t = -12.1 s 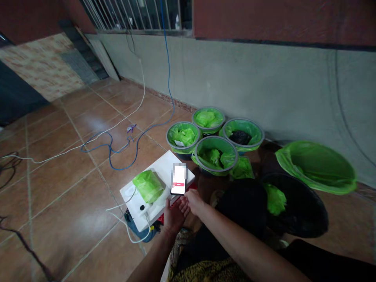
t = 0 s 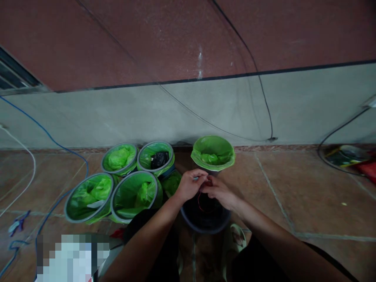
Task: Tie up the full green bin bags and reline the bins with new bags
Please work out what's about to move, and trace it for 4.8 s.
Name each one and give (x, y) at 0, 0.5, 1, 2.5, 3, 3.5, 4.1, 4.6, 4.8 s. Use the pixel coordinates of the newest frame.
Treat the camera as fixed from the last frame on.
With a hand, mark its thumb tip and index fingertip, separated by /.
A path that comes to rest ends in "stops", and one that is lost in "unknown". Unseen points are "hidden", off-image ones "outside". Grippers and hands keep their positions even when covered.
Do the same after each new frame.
left hand: (206, 177)/(209, 177) (206, 179)/(210, 186) (209, 188)/(208, 191) (207, 188)/(210, 186) (207, 184)/(208, 186) (197, 184)/(198, 189) (207, 189)/(208, 190) (206, 185)/(208, 190) (205, 184)/(208, 188)
right hand: (200, 190)/(201, 185) (206, 170)/(208, 177) (201, 174)/(201, 173) unknown

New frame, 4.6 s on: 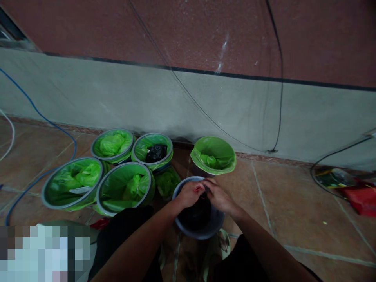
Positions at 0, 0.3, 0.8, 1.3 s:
left hand: (204, 190)/(206, 195) (204, 189)/(206, 193) (200, 191)/(202, 193) (197, 188)/(204, 179)
right hand: (207, 194)/(198, 186) (205, 191)/(203, 195) (204, 193)/(204, 197) (203, 188)/(198, 191)

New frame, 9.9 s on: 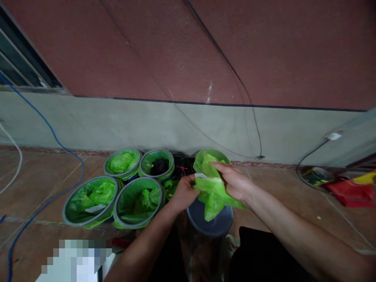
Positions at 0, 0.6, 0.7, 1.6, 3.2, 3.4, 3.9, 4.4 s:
green plastic bin bag: (215, 193) (220, 219) (232, 233) (251, 187) (207, 230) (205, 230) (203, 230) (201, 230)
left hand: (210, 189)/(210, 183) (203, 202)/(198, 194) (191, 217)/(192, 200) (167, 204)/(167, 191) (185, 228)/(185, 229) unknown
right hand: (209, 162)/(208, 166) (246, 209)/(241, 209) unknown

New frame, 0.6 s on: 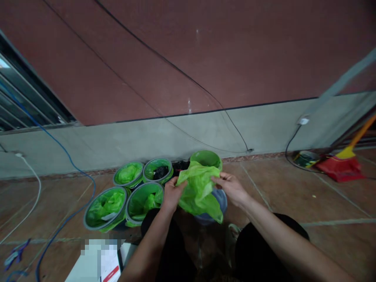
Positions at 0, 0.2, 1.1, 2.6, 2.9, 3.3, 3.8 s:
green plastic bin bag: (199, 190) (206, 196) (218, 166) (201, 212) (200, 212) (199, 213) (198, 214)
left hand: (187, 182)/(186, 179) (177, 189)/(179, 181) (164, 190)/(163, 181) (184, 213)/(184, 214) unknown

